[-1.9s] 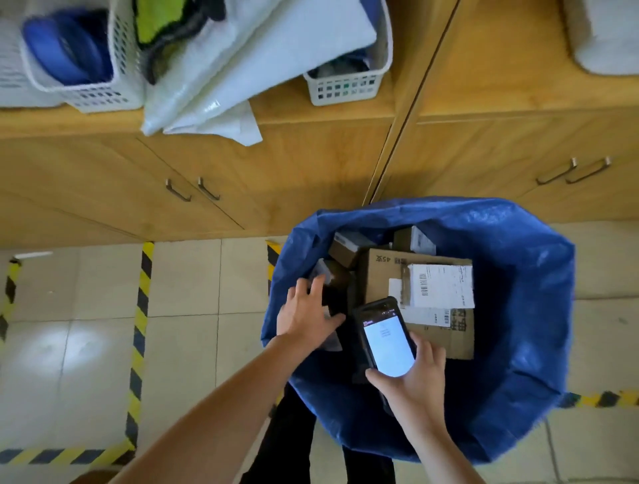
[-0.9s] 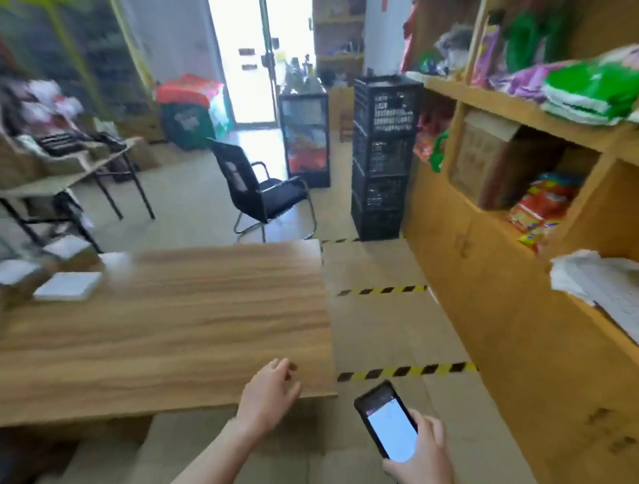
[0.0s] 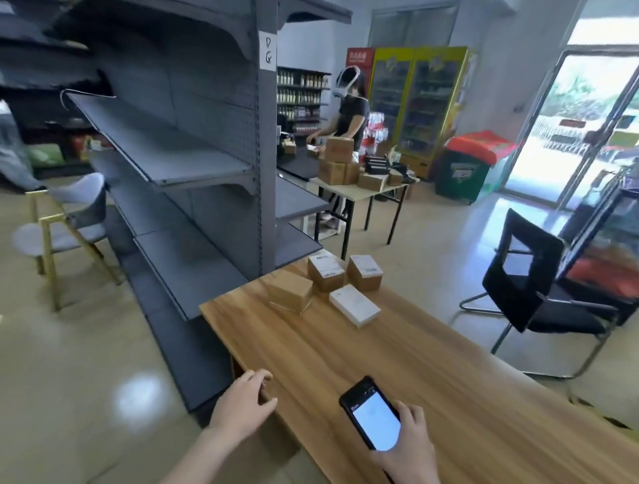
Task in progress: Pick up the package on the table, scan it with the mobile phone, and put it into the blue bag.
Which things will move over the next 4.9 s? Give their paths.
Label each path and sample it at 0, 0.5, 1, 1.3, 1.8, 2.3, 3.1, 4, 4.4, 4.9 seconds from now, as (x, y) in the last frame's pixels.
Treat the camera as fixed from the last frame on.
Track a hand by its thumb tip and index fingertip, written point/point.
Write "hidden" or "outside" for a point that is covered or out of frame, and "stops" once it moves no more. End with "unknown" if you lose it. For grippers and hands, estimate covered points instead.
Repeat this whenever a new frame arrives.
black mobile phone: (372, 416) (352, 355) (326, 312) (323, 310) (325, 306) (324, 308) (321, 308) (318, 293) (341, 311) (484, 434)
small brown cardboard box with label: (290, 291) (290, 291) (290, 291) (296, 288) (287, 292) (290, 290) (291, 282) (291, 284) (312, 294) (437, 379)
left hand: (278, 395)/(274, 377) (292, 338)/(287, 326) (287, 298)/(292, 276) (290, 297)/(302, 275) (294, 283)/(295, 279) (292, 291)/(295, 276) (286, 292)/(285, 271) (278, 296)/(286, 268) (298, 307)/(307, 275) (415, 387)/(435, 349)
right hand: (365, 450)/(390, 399) (348, 376)/(365, 343) (319, 324)/(339, 307) (314, 321)/(336, 303) (318, 319)/(338, 300) (318, 323)/(337, 302) (315, 323)/(334, 302) (318, 307)/(326, 278) (336, 325)/(353, 296) (466, 456)/(506, 437)

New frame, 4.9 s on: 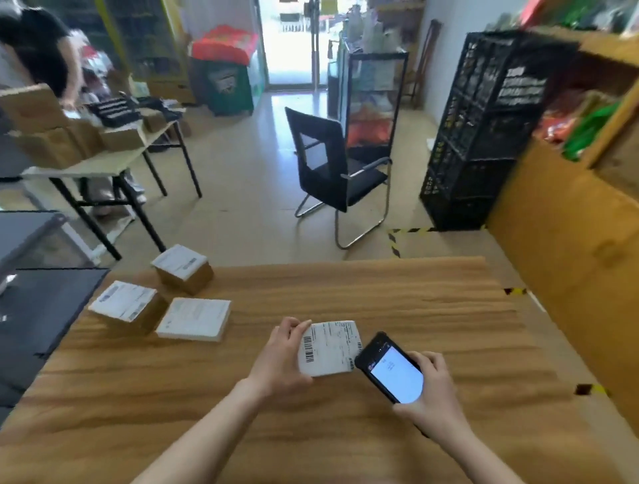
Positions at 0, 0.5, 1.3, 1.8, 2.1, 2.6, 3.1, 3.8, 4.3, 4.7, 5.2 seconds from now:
black mobile phone: (391, 371) outside outside outside hidden outside outside outside hidden hidden outside
small brown cardboard box with label: (329, 348) (616, 464) outside outside outside outside outside outside hidden hidden hidden
left hand: (315, 377)/(309, 318) (591, 483)/(598, 420) outside outside outside outside outside outside unknown
right hand: (393, 411)/(405, 355) outside outside unknown

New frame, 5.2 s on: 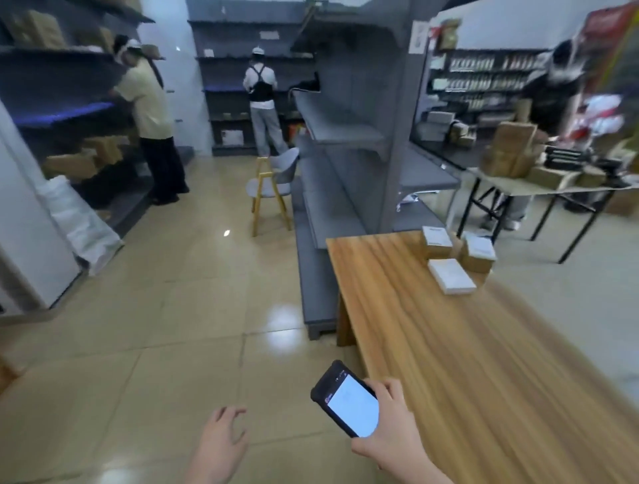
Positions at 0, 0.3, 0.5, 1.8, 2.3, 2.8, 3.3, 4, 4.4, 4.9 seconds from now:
black mobile phone: (346, 400) (395, 349) (421, 342) (482, 313) (482, 304) (463, 297) (458, 293) (464, 302) (507, 408) outside
flat white box: (451, 276) (451, 276) (451, 276) (450, 270) (470, 258) (432, 260) (419, 271) (426, 278) (477, 338) outside
left hand: (245, 441)/(244, 411) (307, 350)/(311, 335) (341, 329)/(346, 317) (448, 291)/(479, 288) (465, 274)/(485, 256) (417, 268)/(429, 252) (396, 275)/(416, 259) (402, 277)/(429, 266) (442, 331)/(480, 322) outside
right hand: (346, 444)/(359, 383) (388, 374)/(412, 341) (410, 362)/(442, 338) (466, 317)/(495, 316) (466, 309)/(497, 308) (450, 304)/(478, 300) (456, 304)/(475, 288) (458, 312)/(485, 300) (475, 405)/(536, 426) outside

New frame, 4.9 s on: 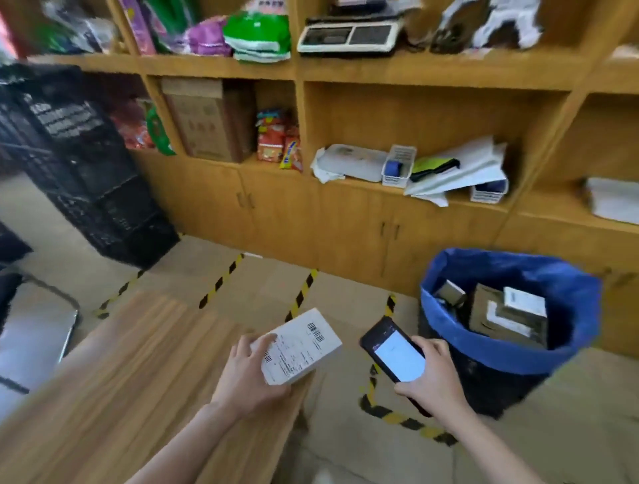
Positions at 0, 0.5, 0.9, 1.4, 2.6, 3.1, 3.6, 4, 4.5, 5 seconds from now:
black mobile phone: (394, 353) (505, 304) (514, 289) (508, 296) (470, 283) (327, 281) (186, 383) outside outside outside
flat white box: (298, 347) (426, 267) (449, 255) (473, 275) hidden hidden hidden hidden hidden hidden
left hand: (294, 382)/(274, 332) (421, 288)/(408, 256) (448, 270)/(432, 252) (479, 288)/(459, 273) (430, 273)/(424, 265) (279, 283)/(274, 278) outside outside outside unknown
right hand: (392, 386)/(410, 337) (495, 324)/(519, 302) (510, 303)/(522, 298) (503, 304)/(518, 297) (467, 296)/(476, 281) (329, 299)/(332, 271) (206, 391)/(175, 368) outside outside outside

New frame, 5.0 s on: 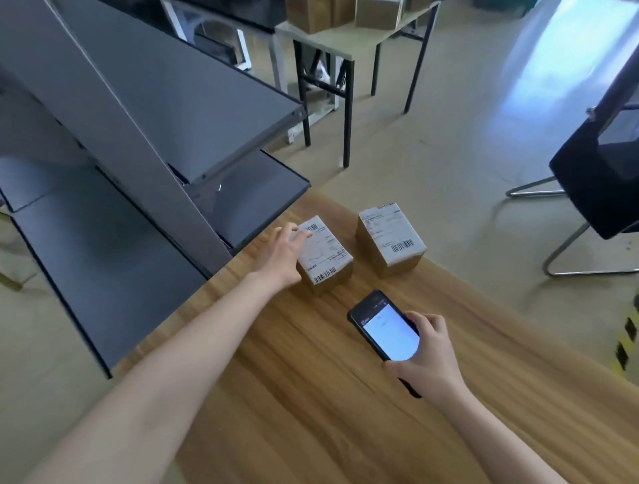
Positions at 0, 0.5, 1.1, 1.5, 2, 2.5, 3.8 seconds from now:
black mobile phone: (385, 329) (387, 333) (408, 370) (468, 453) outside hidden hidden
brown box with two-barcode white label: (321, 253) (328, 272) (340, 325) (374, 376) outside hidden hidden
left hand: (297, 273)/(307, 232) (295, 283)/(320, 239) (307, 332)/(335, 278) (340, 375)/(375, 318) outside unknown
right hand: (384, 363)/(405, 310) (384, 367)/(405, 316) (411, 423)/(428, 341) outside/(494, 414) outside unknown

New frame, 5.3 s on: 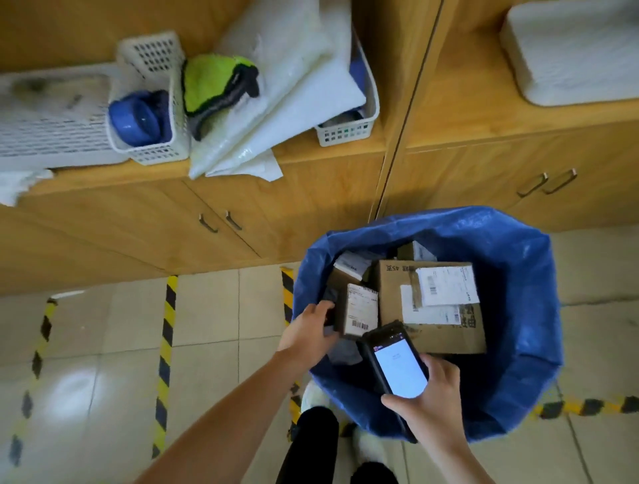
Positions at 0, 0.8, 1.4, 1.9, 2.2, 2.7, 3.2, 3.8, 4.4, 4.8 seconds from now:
black mobile phone: (397, 363) outside hidden hidden hidden hidden hidden hidden hidden hidden
left hand: (337, 333)/(331, 304) outside unknown
right hand: (387, 398)/(415, 356) outside unknown

